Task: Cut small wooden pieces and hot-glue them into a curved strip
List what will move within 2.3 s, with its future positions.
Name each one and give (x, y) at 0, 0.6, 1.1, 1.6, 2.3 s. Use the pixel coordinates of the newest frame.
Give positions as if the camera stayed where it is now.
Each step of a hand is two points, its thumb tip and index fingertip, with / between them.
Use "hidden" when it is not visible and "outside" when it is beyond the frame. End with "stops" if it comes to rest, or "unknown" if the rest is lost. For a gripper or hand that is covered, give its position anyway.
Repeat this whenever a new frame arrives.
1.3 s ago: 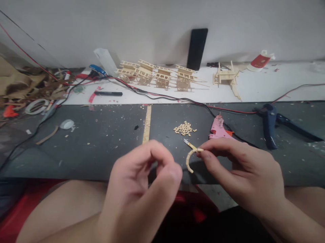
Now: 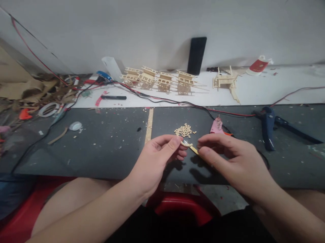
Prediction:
curved wooden strip: (184, 144) (183, 145) (177, 142) (180, 147) (184, 153)
pink hot glue gun: (218, 128) (218, 128) (216, 136) (241, 117) (236, 129)
left hand: (185, 136)/(185, 143) (185, 137)/(183, 143) (180, 137)/(178, 141) (181, 138)/(180, 146) (184, 142)/(184, 146)
right hand: (199, 148)/(198, 145) (204, 141)/(201, 129) (212, 142)/(224, 145) (235, 124)/(221, 126) (213, 137)/(212, 141)

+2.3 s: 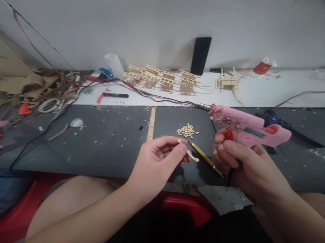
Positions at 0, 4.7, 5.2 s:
curved wooden strip: (189, 153) (177, 168) (177, 168)
left hand: (190, 142)/(189, 146) (182, 151)/(177, 147) (180, 148)/(177, 146)

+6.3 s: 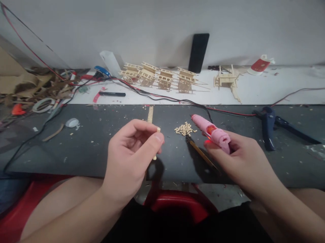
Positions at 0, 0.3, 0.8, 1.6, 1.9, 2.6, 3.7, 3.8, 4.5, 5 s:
curved wooden strip: (155, 157) (167, 159) (168, 158) (176, 149) (173, 152) (173, 154) (172, 154) (172, 154) (183, 158) (184, 164)
pink hot glue gun: (213, 133) (220, 131) (216, 131) (220, 134) stops
small wooden piece: hidden hidden hidden hidden hidden hidden hidden hidden (202, 151) (197, 159)
left hand: (161, 132)/(158, 134) (170, 136)/(168, 139) (173, 138)/(169, 140) (179, 134)/(175, 134) (177, 135)/(174, 134) (177, 137)/(173, 138) (177, 137)/(172, 137) (177, 136)/(172, 138) (183, 156)/(186, 159) (184, 161)/(188, 165)
right hand: (206, 144)/(210, 151) (208, 139)/(213, 151) (210, 136)/(224, 141) (185, 137)/(188, 136) (183, 137)/(187, 135) (185, 139)/(188, 142) (181, 142)/(186, 145) (182, 142)/(185, 145) (201, 150)/(198, 151) (200, 155)/(191, 157)

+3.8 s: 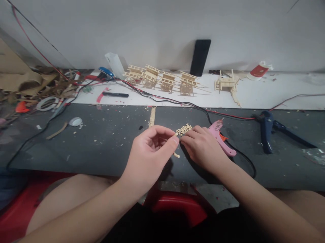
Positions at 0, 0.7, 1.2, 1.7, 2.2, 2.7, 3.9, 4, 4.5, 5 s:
curved wooden strip: (175, 154) (186, 157) (187, 163) (187, 163) (187, 164) (187, 166) (186, 168) (186, 168) (185, 167) (184, 170)
small wooden piece: hidden (204, 151) (199, 159) (199, 159) (197, 160) (201, 161) (201, 162) (201, 162) (200, 162) (198, 163)
left hand: (180, 137)/(176, 138) (186, 156)/(189, 158) (187, 161)/(191, 164) (187, 164)/(192, 165) (187, 163)/(194, 164) (189, 163)/(196, 167) (190, 162)/(198, 170) (190, 162)/(197, 170) (189, 162)/(197, 170) (190, 162)/(199, 172)
right hand: (183, 143)/(186, 146) (203, 150)/(201, 150) (203, 155)/(194, 156) (204, 157)/(196, 158) (203, 160)/(197, 158) (202, 161)/(198, 161) (198, 163)/(195, 165) stops

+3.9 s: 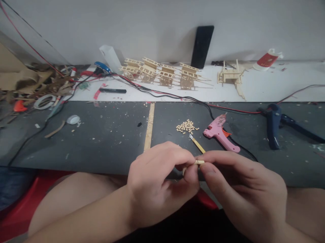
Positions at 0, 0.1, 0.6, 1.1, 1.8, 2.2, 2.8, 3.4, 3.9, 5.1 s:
curved wooden strip: (185, 169) (184, 169) (183, 168) (182, 171) (183, 171) (183, 172) (183, 172) (183, 172) (177, 162) (208, 163)
small wooden piece: (201, 162) (201, 161) (200, 162) (198, 163) (200, 162) (201, 164) (201, 163) (201, 163) (186, 136) (199, 158)
left hand: (189, 162)/(198, 172) (188, 162)/(196, 171) (188, 162)/(196, 171) (189, 162)/(198, 174) (192, 164)/(196, 173) (196, 166)/(197, 174) (193, 164)/(198, 173) (195, 163)/(200, 174) (191, 147)/(183, 142) (210, 173)/(211, 157)
right hand: (197, 162)/(195, 165) (198, 163)/(195, 165) (198, 161)/(195, 164) (196, 163)/(194, 166) (209, 167)/(200, 159) (208, 166)/(197, 164) (210, 165)/(198, 163) (208, 169)/(199, 165) (225, 164)/(222, 155) (209, 164)/(208, 173)

